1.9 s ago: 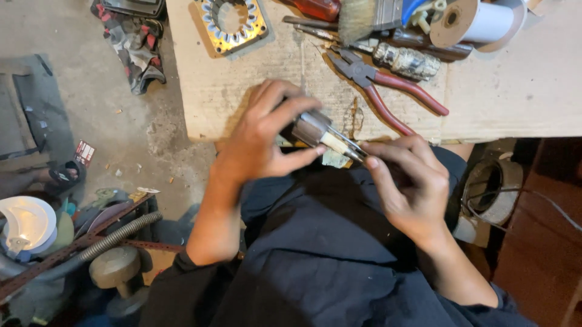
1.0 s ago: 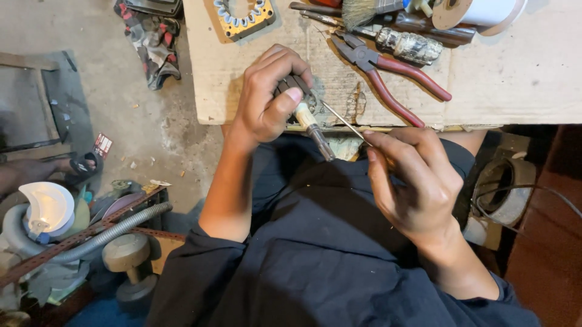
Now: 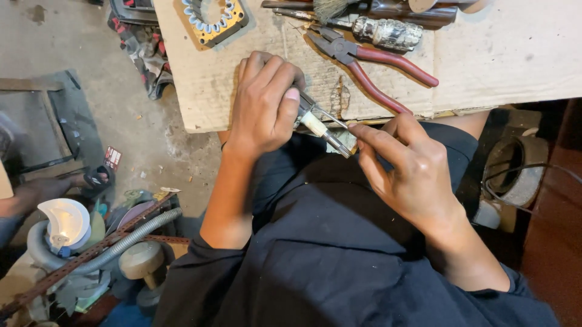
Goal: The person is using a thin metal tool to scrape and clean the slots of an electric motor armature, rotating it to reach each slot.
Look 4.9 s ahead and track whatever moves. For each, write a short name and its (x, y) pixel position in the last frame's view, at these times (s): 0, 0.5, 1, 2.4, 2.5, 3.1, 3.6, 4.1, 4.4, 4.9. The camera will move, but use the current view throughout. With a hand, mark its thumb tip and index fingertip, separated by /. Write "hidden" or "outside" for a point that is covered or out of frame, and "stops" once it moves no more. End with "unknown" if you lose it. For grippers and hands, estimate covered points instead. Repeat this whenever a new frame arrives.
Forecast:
metal motor armature: (301, 105) (304, 105) (303, 103) (300, 98) (301, 99) (303, 99) (293, 103) (257, 96) (246, 98) (236, 97)
thin screwdriver with red-orange handle: (347, 128) (335, 118) (337, 118) (332, 118) (332, 118) (331, 114) (336, 116) (336, 133) (319, 133) (310, 132)
left hand: (295, 89)/(297, 90) (299, 91)/(292, 85) (296, 91)/(291, 83) (293, 84)/(286, 82) (294, 82)/(287, 83) (295, 87)/(290, 83) (307, 136)/(304, 79) (291, 112)/(247, 78) (267, 118)/(238, 78) (265, 117)/(225, 76)
right hand: (365, 139)/(354, 123) (350, 138)/(339, 118) (357, 131)/(341, 119) (355, 143)/(336, 116) (355, 143)/(337, 117) (354, 133)/(335, 114) (358, 130)/(335, 117) (349, 143)/(339, 127) (328, 145)/(319, 127) (321, 144)/(312, 125)

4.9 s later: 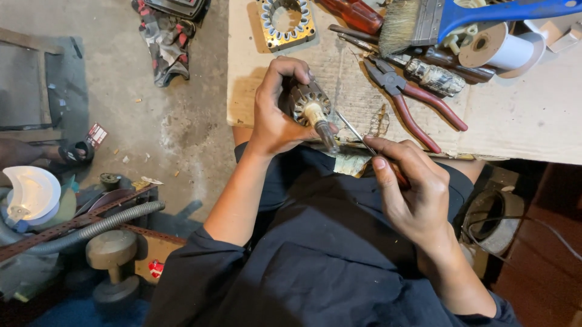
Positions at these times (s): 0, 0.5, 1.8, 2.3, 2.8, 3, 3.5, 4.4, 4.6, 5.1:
metal motor armature: (309, 102) (328, 114) (339, 122) (339, 113) stops
thin screwdriver with red-orange handle: (369, 147) (384, 149) (381, 143) (372, 130) (369, 128) (367, 128) (365, 130) (371, 131) (375, 132) (368, 127)
left hand: (333, 125)/(304, 82) (355, 133)/(325, 94) (348, 138)/(343, 102) (357, 134)/(345, 94) (356, 129)/(346, 91) (357, 129)/(346, 90) (358, 129)/(348, 93) (353, 133)/(350, 95) stops
right hand: (379, 159)/(371, 141) (392, 156)/(383, 139) (397, 155)/(387, 141) (393, 148)/(380, 127) (394, 146)/(374, 129) (383, 144)/(372, 130) (374, 146)/(370, 132) (377, 131)/(376, 133) (383, 134)/(380, 133) (373, 135)/(367, 129)

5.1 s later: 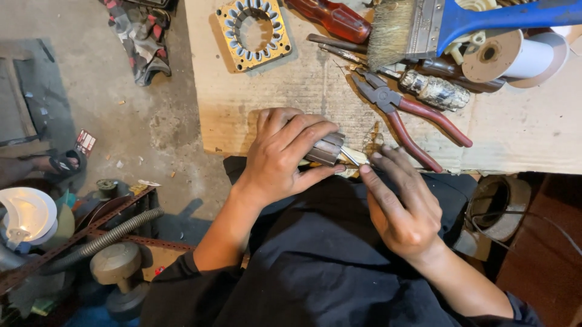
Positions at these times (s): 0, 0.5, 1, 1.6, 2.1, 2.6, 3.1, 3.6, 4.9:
metal motor armature: (326, 148) (326, 149) (327, 152) (327, 150) (326, 154) (325, 158) (316, 190) (313, 186) (325, 167)
thin screwdriver with red-orange handle: (359, 166) (360, 163) (351, 160) (364, 171) (357, 166) (364, 173) (364, 180) (352, 178) (356, 172)
left hand: (344, 169)/(338, 126) (345, 170)/(337, 126) (343, 173)/(336, 129) (346, 171)/(336, 127) (345, 175)/(338, 132) (320, 174)/(320, 140) (320, 197)/(282, 170) (330, 194)/(291, 168) (329, 198)/(310, 159)
right hand: (366, 175)/(358, 170) (369, 169)/(362, 167) (364, 169)/(357, 166) (375, 173)/(364, 173) (368, 173)/(358, 171) (368, 173)/(366, 170) (365, 184)/(361, 178) (353, 180)/(346, 174) (348, 183)/(342, 149)

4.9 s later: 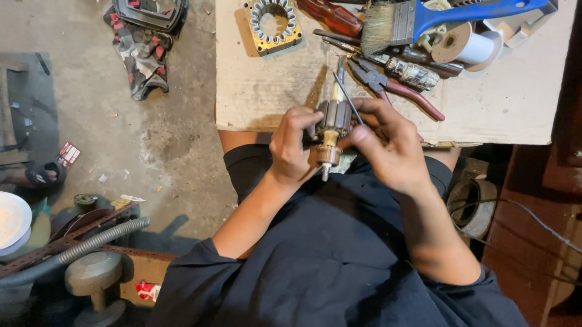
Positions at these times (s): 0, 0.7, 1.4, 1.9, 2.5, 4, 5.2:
metal motor armature: (335, 118) (338, 96) (341, 91) (340, 97) stops
thin screwdriver with red-orange handle: (360, 122) (362, 90) (391, 116) (381, 111) (365, 107) (355, 106) (374, 109)
left hand: (339, 141)/(321, 114) (343, 116)/(331, 89) (343, 107)/(328, 76) (339, 113)/(336, 76) stops
right hand: (355, 128)/(347, 105) (350, 107)/(336, 74) (403, 116)/(396, 113) (400, 112)/(385, 108) (380, 111)/(368, 105) (350, 105)/(364, 112) (364, 111)/(382, 115)

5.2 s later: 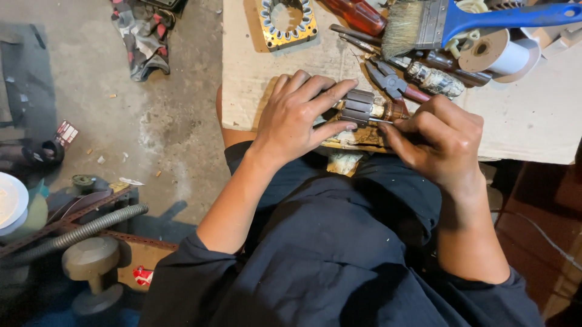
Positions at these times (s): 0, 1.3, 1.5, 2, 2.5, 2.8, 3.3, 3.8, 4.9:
metal motor armature: (357, 107) (364, 105) (363, 103) (365, 99) (365, 98) (362, 104) (402, 97) (391, 62) (369, 92)
thin screwdriver with red-orange handle: (392, 123) (395, 124) (410, 122) (412, 122) (412, 115) (412, 115) (419, 102) (428, 87) (423, 118)
left hand: (354, 126)/(353, 80) (359, 127)/(364, 79) (358, 124)/(362, 79) (368, 120)/(355, 80) (364, 121)/(354, 79) (346, 125)/(344, 92) (387, 121)/(382, 67) (381, 87)/(379, 69) (386, 106)/(367, 70)
right hand: (382, 124)/(400, 130) (387, 128)/(396, 128) (401, 118)/(408, 115) (398, 119)/(402, 107) (399, 113)/(412, 98) (400, 115)/(408, 103) (404, 102)/(399, 90) (428, 92)/(422, 77) (419, 126)/(417, 113)

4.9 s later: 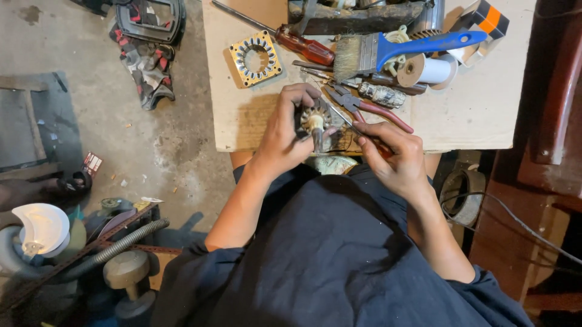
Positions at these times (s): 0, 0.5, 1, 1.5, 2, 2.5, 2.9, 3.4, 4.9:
metal motor armature: (314, 119) (322, 114) (324, 121) (323, 121) (319, 118) (319, 115) (329, 116) (333, 120) (328, 127)
thin screwdriver with red-orange handle: (360, 132) (365, 130) (368, 135) (368, 138) (365, 138) (364, 138) (369, 140) (371, 140) (370, 149)
left hand: (330, 127)/(308, 104) (333, 131)/(318, 98) (337, 136)/(321, 104) (334, 139)/(322, 107) (326, 139)/(316, 104) (327, 133)/(311, 102) (331, 130)/(323, 98) (335, 132)/(328, 103) (332, 139)/(322, 111)
right hand: (359, 137)/(354, 129) (367, 135)/(362, 127) (371, 139)/(365, 132) (371, 143)/(365, 136) (366, 143)/(361, 136) (367, 143)/(360, 136) (372, 144)/(367, 137) (376, 145)/(370, 138) (372, 153)/(366, 146)

